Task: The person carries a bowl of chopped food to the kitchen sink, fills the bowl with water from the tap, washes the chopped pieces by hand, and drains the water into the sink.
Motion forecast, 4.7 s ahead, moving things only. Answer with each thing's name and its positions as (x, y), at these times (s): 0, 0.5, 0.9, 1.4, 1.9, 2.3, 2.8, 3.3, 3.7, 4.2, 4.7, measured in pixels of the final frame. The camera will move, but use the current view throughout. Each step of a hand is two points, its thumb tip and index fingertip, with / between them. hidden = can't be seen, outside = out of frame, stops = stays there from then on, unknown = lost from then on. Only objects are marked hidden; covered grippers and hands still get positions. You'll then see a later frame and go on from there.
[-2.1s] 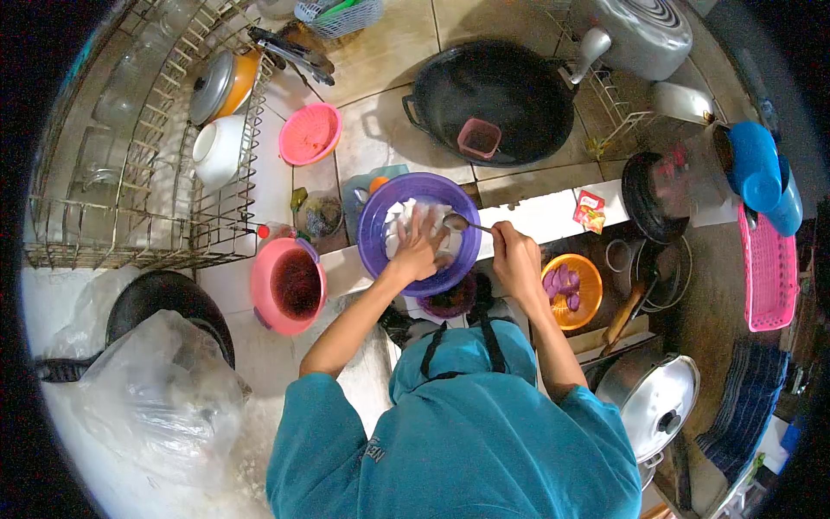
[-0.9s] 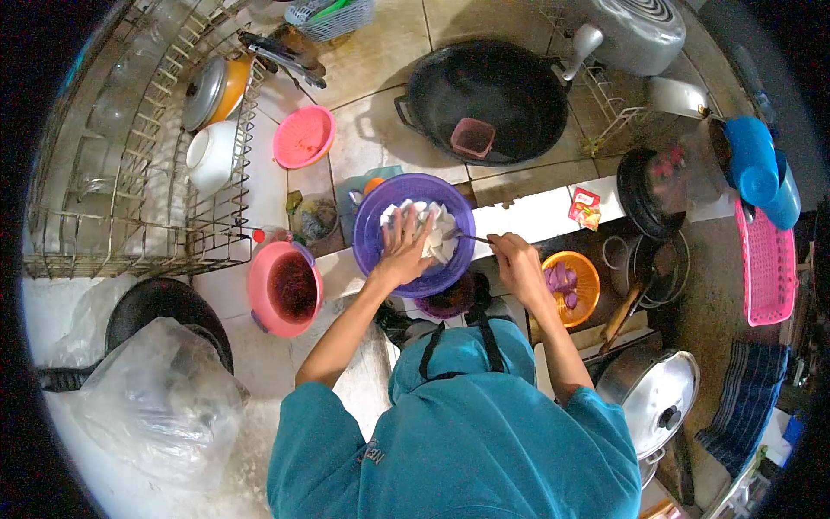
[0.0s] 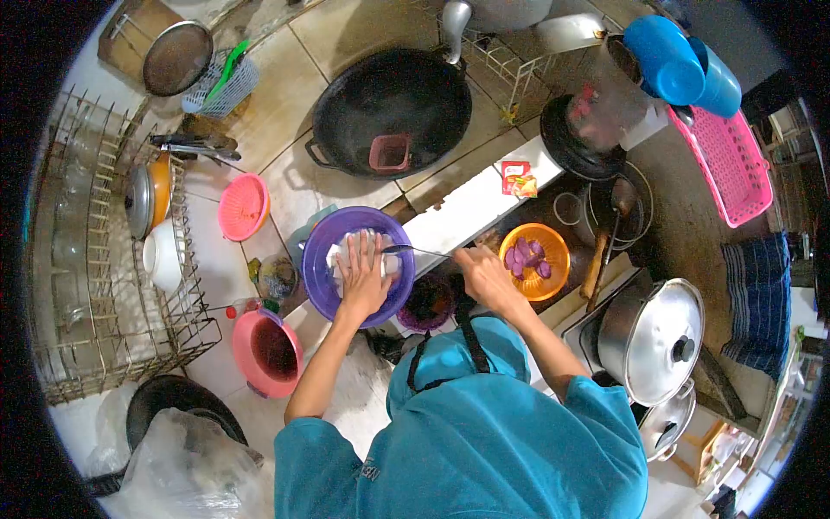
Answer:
metal spoon: (418, 250) (462, 212) (502, 193) (509, 191) (505, 189) stops
right hand: (469, 270)/(461, 257) (484, 245)/(485, 245) (501, 224)/(494, 227) (498, 212)/(493, 218) (488, 205)/(481, 223) (487, 204)/(479, 226) (467, 215)/(465, 230) (390, 278)/(370, 251) (382, 281)/(368, 240) (376, 265)/(366, 248) (383, 272)/(367, 246)

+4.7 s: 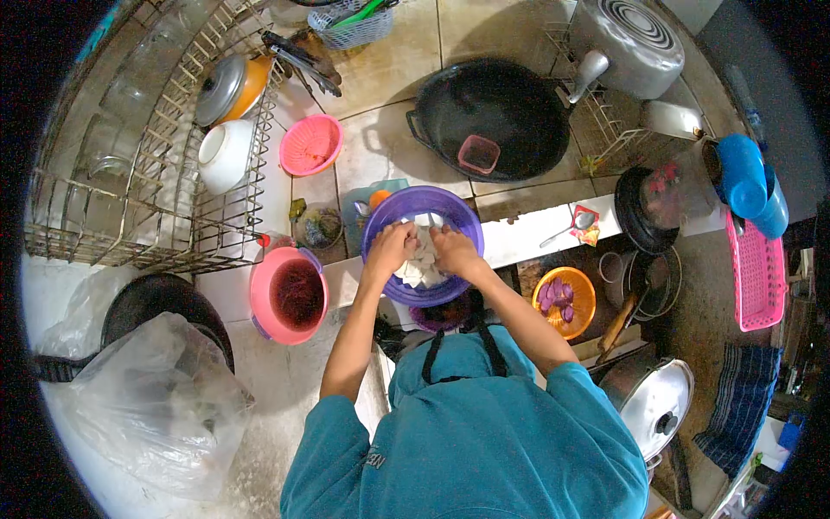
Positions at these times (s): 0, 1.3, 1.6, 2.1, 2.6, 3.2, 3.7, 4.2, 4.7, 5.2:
left hand: (415, 246)/(412, 228) (404, 239)/(405, 226) (410, 272)/(402, 238) (415, 260)/(410, 235) (428, 255)/(423, 232) (426, 253)/(423, 234) (426, 256)/(424, 237) (418, 248)/(417, 242) (411, 246)/(410, 242) (414, 250)/(410, 247)
right hand: (441, 260)/(434, 230) (431, 260)/(424, 227) (425, 271)/(411, 236) (434, 252)/(425, 238) (436, 245)/(429, 226) (427, 245)/(428, 228) (422, 247)/(428, 234) (424, 243)/(430, 236) (427, 255)/(434, 240) (237, 429)/(257, 452)

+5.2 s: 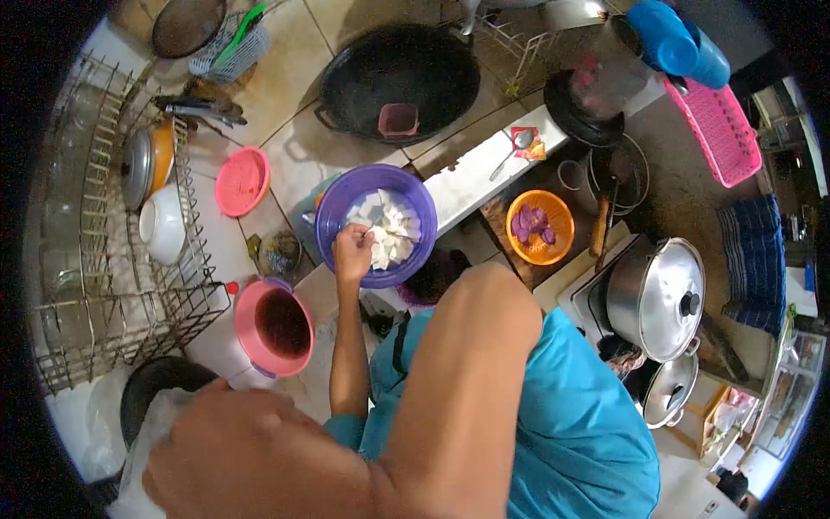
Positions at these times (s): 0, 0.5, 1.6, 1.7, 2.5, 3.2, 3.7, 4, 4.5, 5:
left hand: (370, 234)/(365, 232) (372, 234)/(366, 232) (363, 230)/(357, 216) (364, 233)/(355, 214) (376, 242)/(364, 212) (373, 242)/(363, 215) (367, 233)/(360, 217) (374, 238)/(362, 214) (368, 251)/(349, 223) (375, 268)/(359, 239)
right hand: (231, 467)/(254, 482) (336, 488)/(338, 477) (388, 243)/(377, 220) (390, 240)/(381, 217) (393, 230)/(378, 209) (392, 242)/(383, 208) (386, 228)/(385, 210) (387, 238)/(378, 205) (384, 247)/(364, 208) (395, 256)/(366, 230)

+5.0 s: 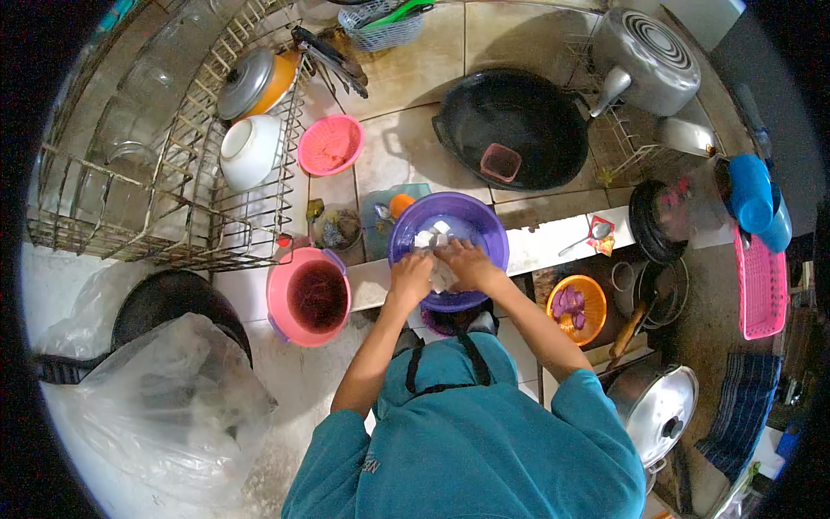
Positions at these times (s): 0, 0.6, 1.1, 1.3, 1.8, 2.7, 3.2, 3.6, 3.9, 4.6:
left hand: (431, 287)/(428, 255) (429, 264)/(435, 233) (441, 290)/(436, 248) (443, 281)/(439, 242) (450, 279)/(451, 241) (428, 259)/(434, 233) (411, 258)/(424, 239) (429, 274)/(428, 249) (446, 274)/(434, 243) (444, 276)/(436, 244)
right hand: (451, 285)/(435, 249) (457, 264)/(447, 236) (463, 280)/(453, 244) (472, 271)/(462, 239) (474, 265)/(466, 239) (460, 269)/(456, 236) (454, 279)/(438, 249) (459, 269)/(450, 249) (471, 265)/(461, 240) (464, 285)/(453, 243)

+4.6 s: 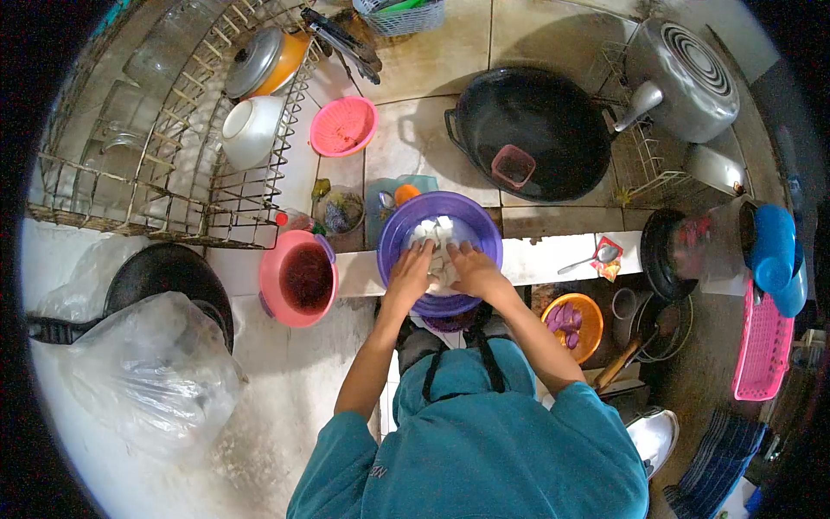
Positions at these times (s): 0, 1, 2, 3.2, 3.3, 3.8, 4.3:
left hand: (433, 278)/(429, 243) (404, 259)/(410, 244) (429, 273)/(428, 250) (401, 255)/(406, 234) (400, 255)/(405, 235) (396, 257)/(397, 231) (399, 258)/(399, 231)
right hand: (452, 290)/(448, 244) (454, 272)/(441, 246) (467, 279)/(454, 244) (453, 265)/(440, 241) (450, 270)/(436, 247) (433, 280)/(413, 262) (438, 269)/(431, 228)

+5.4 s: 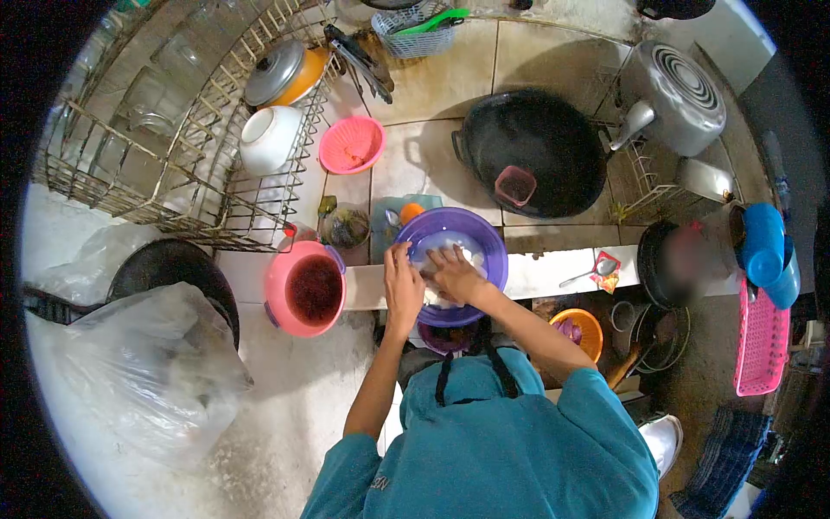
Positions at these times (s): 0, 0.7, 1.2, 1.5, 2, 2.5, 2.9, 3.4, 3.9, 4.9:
purple plastic bowl: (450, 266) (450, 266) (450, 266) (450, 266) (450, 266) (450, 266) (450, 266) (447, 268) (432, 214) (441, 162)
chopped white food pieces: (447, 274) (453, 264) (443, 274) (439, 276) (442, 268) (447, 270) (451, 268) (459, 270) (432, 224) (438, 170)
left hand: (409, 266)/(408, 244) (406, 258)/(404, 244) (407, 265)/(406, 245) (407, 265)/(407, 246) (407, 264)/(407, 247) (430, 273)/(431, 247) (455, 291)/(446, 255) (444, 287)/(453, 250) (405, 231)/(396, 197) (397, 188)/(392, 173)
right hand: (440, 288)/(424, 269) (439, 288)/(429, 272) (467, 292)/(442, 249) (461, 295)/(440, 257) (447, 301)/(434, 258) (452, 298)/(444, 257) (474, 272)/(470, 258) (492, 254)/(497, 254) (491, 220)/(493, 217) (481, 176)/(482, 183)

